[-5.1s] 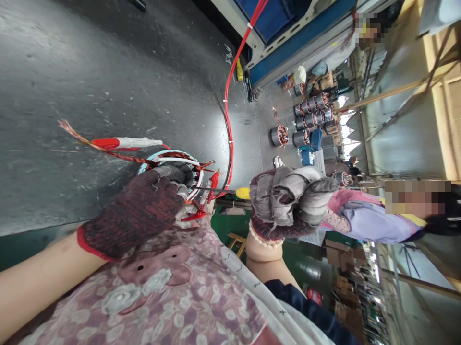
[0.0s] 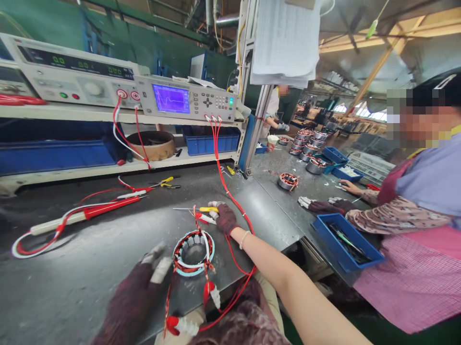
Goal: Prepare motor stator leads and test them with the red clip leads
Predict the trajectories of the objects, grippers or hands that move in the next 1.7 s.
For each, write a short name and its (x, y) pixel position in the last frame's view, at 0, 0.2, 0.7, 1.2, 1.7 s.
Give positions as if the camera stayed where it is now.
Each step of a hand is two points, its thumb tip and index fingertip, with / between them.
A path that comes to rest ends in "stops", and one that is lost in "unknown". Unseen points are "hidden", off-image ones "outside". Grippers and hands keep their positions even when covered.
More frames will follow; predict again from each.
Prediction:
motor stator with wire leads: (194, 253) (194, 253) (196, 261) (196, 264) (198, 266)
left hand: (164, 260)/(163, 249) (186, 249)/(182, 237) (188, 252)/(194, 238) (186, 258)/(189, 246) (197, 243)/(193, 245)
right hand: (212, 213)/(208, 206) (210, 212)/(208, 206) (217, 214)/(214, 209) (206, 231)/(209, 230) (205, 225)/(208, 226)

